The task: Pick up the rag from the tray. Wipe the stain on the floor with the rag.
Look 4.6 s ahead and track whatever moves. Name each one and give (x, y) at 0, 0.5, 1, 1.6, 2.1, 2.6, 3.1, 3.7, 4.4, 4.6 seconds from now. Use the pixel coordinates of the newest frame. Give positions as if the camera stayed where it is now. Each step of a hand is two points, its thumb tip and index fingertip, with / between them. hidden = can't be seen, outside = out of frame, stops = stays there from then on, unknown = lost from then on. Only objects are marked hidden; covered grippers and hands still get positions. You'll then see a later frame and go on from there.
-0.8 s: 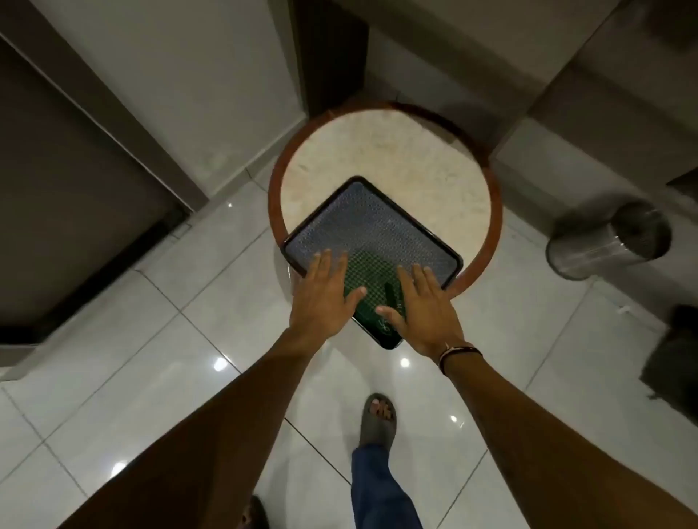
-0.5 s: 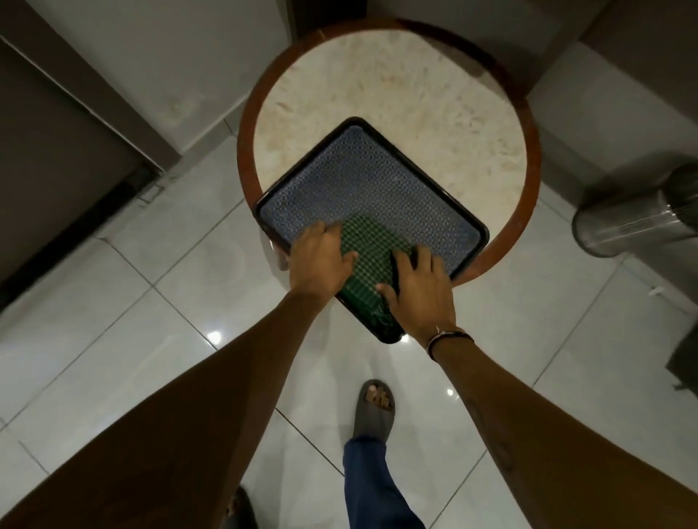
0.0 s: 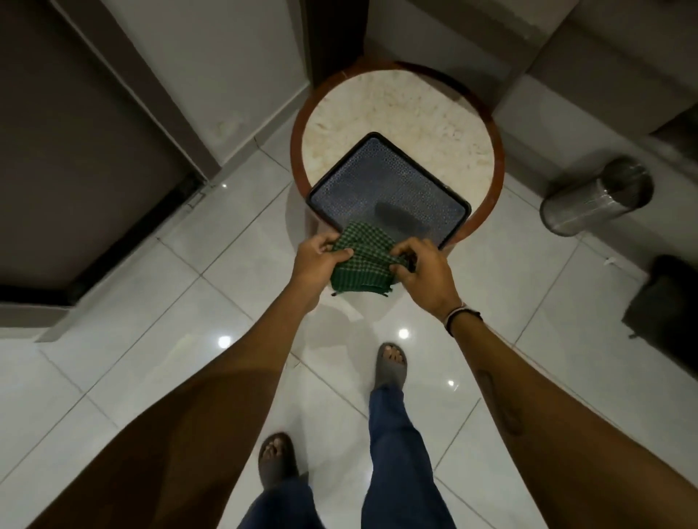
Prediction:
green checkered rag: (364, 259) (284, 429) (302, 464) (307, 399) (323, 391) (319, 383) (330, 379) (318, 347) (289, 355) (315, 352)
left hand: (349, 255)/(346, 244) (251, 429)/(256, 410) (282, 463)/(281, 457) (288, 403)/(279, 387) (283, 407)/(269, 385) (284, 409)/(256, 375) (285, 407)/(256, 373) (285, 406)/(259, 367) stops
right hand: (395, 270)/(396, 259) (301, 426)/(318, 404) (318, 460)/(322, 452) (312, 403)/(320, 382) (312, 404)/(321, 380) (303, 388)/(315, 364) (316, 388)/(321, 363) (302, 346)/(321, 330) (275, 366)/(280, 341) (300, 357)/(313, 334)

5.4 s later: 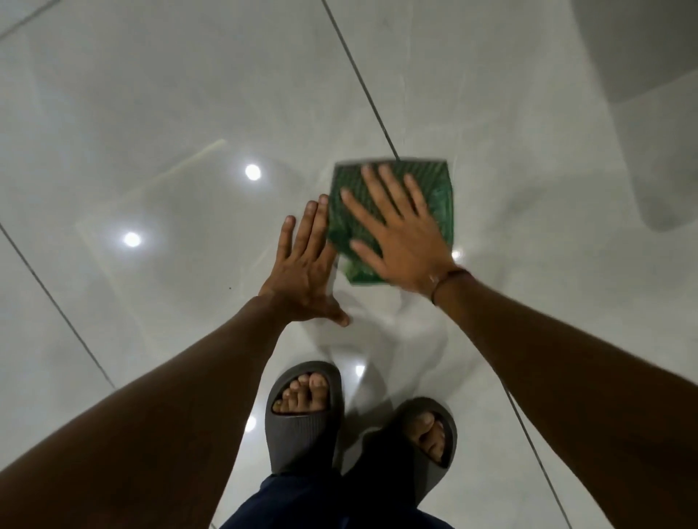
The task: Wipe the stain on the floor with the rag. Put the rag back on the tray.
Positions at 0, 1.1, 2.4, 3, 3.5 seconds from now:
green checkered rag: (390, 218) (483, 327) (619, 350) (479, 339) hidden
left hand: (364, 323)/(336, 212) (403, 346)/(408, 235) (448, 363)/(482, 274) (481, 314)/(457, 313) unknown
right hand: (351, 239)/(355, 183) (440, 325)/(487, 286) (625, 320)/(662, 335) (492, 341)/(519, 338) unknown

